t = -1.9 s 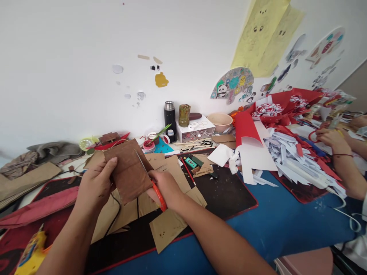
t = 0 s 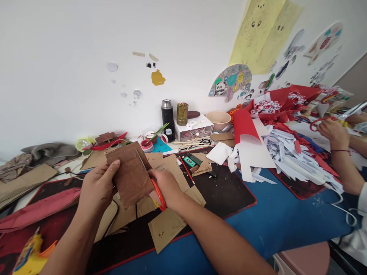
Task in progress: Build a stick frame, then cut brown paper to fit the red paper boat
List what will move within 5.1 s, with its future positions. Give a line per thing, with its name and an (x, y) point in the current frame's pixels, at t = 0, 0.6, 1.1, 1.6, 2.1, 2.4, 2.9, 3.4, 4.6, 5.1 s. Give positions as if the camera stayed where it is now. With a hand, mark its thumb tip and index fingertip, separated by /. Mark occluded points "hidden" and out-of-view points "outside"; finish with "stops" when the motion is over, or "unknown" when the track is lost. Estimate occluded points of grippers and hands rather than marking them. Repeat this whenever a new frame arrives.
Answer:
brown painted cardboard piece: (130, 174) (136, 178) (136, 178) (135, 178) (134, 179) (137, 180) (138, 180) (138, 181) (118, 168) (106, 166)
red and yellow scissors: (155, 187) (157, 184) (157, 184) (156, 185) (155, 184) (157, 184) (157, 184) (157, 184) (167, 164) (161, 174)
left hand: (124, 160)/(126, 159) (130, 162)/(131, 165) (130, 161)/(130, 165) (130, 162)/(129, 165) (128, 162)/(127, 165) (131, 163)/(129, 170) (134, 163)/(132, 169) (135, 164)/(133, 167) (109, 155)/(106, 158) (96, 155)/(93, 157)
right hand: (146, 188)/(142, 182) (151, 188)/(146, 184) (151, 189)/(146, 186) (150, 190)/(144, 185) (147, 189)/(142, 182) (150, 181)/(145, 182) (150, 185)/(147, 185) (152, 190)/(149, 188) (159, 156)/(159, 163) (147, 174)/(158, 168)

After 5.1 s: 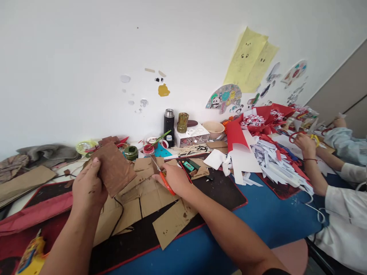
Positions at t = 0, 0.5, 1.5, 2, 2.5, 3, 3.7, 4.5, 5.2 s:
brown painted cardboard piece: (114, 168) (114, 170) (128, 176) (139, 181) (147, 178) (147, 179) (150, 164) (124, 159) (133, 183)
red and yellow scissors: (163, 177) (159, 176) (185, 158) (166, 164) (166, 164) (170, 163) (174, 165) (164, 198) (166, 208)
narrow brown cardboard strip: (154, 165) (154, 162) (178, 150) (184, 156) stops
left hand: (106, 157)/(102, 159) (105, 158)/(102, 159) (123, 160)/(122, 163) (135, 163)/(137, 170) (149, 171)/(145, 171) (145, 173)/(144, 174) (140, 168)/(138, 173) (108, 174)/(106, 174) (118, 197)/(115, 190)
right hand: (151, 177)/(160, 172) (151, 176)/(162, 170) (184, 158)/(187, 154) (153, 159)/(160, 165) (156, 156)/(159, 163) (163, 152)/(164, 162) (166, 150)/(171, 162) (156, 214)/(162, 194) (150, 193)/(154, 170)

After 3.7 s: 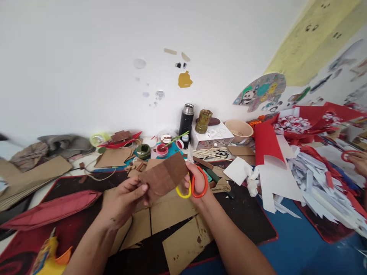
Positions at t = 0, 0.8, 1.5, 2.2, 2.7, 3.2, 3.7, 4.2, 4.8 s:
brown painted cardboard piece: (163, 176) (134, 176) (144, 204) (163, 202) (162, 198) (161, 186) (169, 180) (167, 185) (166, 182)
red and yellow scissors: (191, 177) (177, 209) (177, 220) stops
left hand: (153, 186)/(150, 187) (114, 200)/(114, 192) (126, 227)/(123, 211) (152, 262)/(155, 227) (161, 253)/(155, 236) (166, 226)/(157, 212) (172, 217)/(162, 208) (171, 215)/(166, 201) (171, 202)/(168, 183)
right hand: (184, 160)/(187, 171) (167, 231)/(174, 205) (163, 215)/(168, 185) (169, 219)/(188, 222) (161, 225)/(165, 219) (159, 213)/(163, 207) (163, 202)/(165, 202) (166, 206)/(170, 204) (164, 194)/(169, 196)

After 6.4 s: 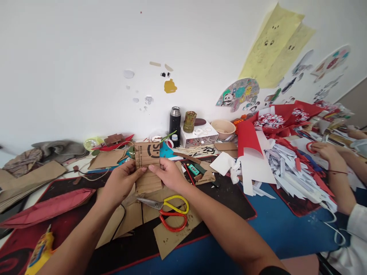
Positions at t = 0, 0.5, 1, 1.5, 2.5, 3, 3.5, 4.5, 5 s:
brown painted cardboard piece: (149, 166) (148, 173) (150, 180) (148, 183) (147, 192) (146, 197) (146, 203) (144, 203) (139, 188)
left hand: (150, 167)/(150, 163) (147, 166)/(146, 165) (152, 167)/(150, 166) (150, 167)/(150, 166) (148, 171)/(145, 172) (147, 169)/(145, 172) (151, 173)/(148, 175) (142, 173)/(140, 175) (134, 191)/(133, 187)
right hand: (146, 165)/(150, 169) (147, 170)/(148, 172) (149, 167)/(147, 166) (150, 167)/(150, 168) (148, 170)/(149, 172) (148, 172)/(149, 175) (147, 171)/(149, 173) (146, 174)/(146, 176) (155, 169)/(154, 182)

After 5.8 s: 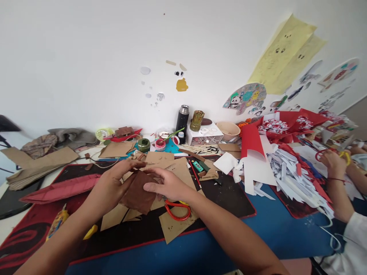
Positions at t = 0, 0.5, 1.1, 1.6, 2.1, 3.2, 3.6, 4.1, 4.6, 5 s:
brown painted cardboard piece: (139, 192) (141, 180) (118, 173) (63, 178) (51, 188) (71, 194) (69, 194) (91, 185) (159, 173) (152, 163)
red paper boat: (62, 189) (62, 189) (62, 189) (62, 189) (84, 186) (64, 192) (59, 193) (92, 181) (121, 171) (143, 164)
left hand: (138, 172)/(145, 166) (129, 192)/(144, 181) (97, 173)/(96, 170) (54, 177)/(57, 172) (25, 203)/(49, 180) (55, 205)/(67, 184) (56, 202)/(65, 184) (81, 194)/(92, 173) (157, 184)/(160, 161) (150, 169)/(153, 151)
right hand: (141, 187)/(139, 173) (140, 173)/(142, 168) (120, 178)/(124, 175) (91, 171)/(90, 172) (82, 173)/(74, 174) (95, 174)/(88, 174) (95, 174)/(87, 175) (118, 166)/(107, 166) (170, 165)/(162, 162) (163, 158)/(156, 153)

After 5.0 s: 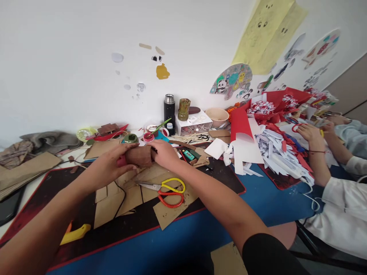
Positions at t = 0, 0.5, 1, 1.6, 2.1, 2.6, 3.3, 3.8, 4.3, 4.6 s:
red paper boat: (131, 159) (130, 157) (141, 156) (146, 157) stops
left hand: (138, 163)/(140, 145) (138, 162)/(139, 147) (135, 159)/(135, 144) (132, 161)/(134, 146) (135, 160)/(137, 148) (134, 162)/(138, 149) (130, 159)/(133, 146) (130, 163)/(136, 151) (131, 164)/(137, 151) (130, 166)/(136, 151)
right hand: (152, 151)/(144, 147) (151, 152)/(146, 149) (153, 153)/(149, 147) (154, 159)/(152, 154) (153, 160)/(152, 155) (153, 157)/(152, 152) (141, 160)/(142, 147) stops

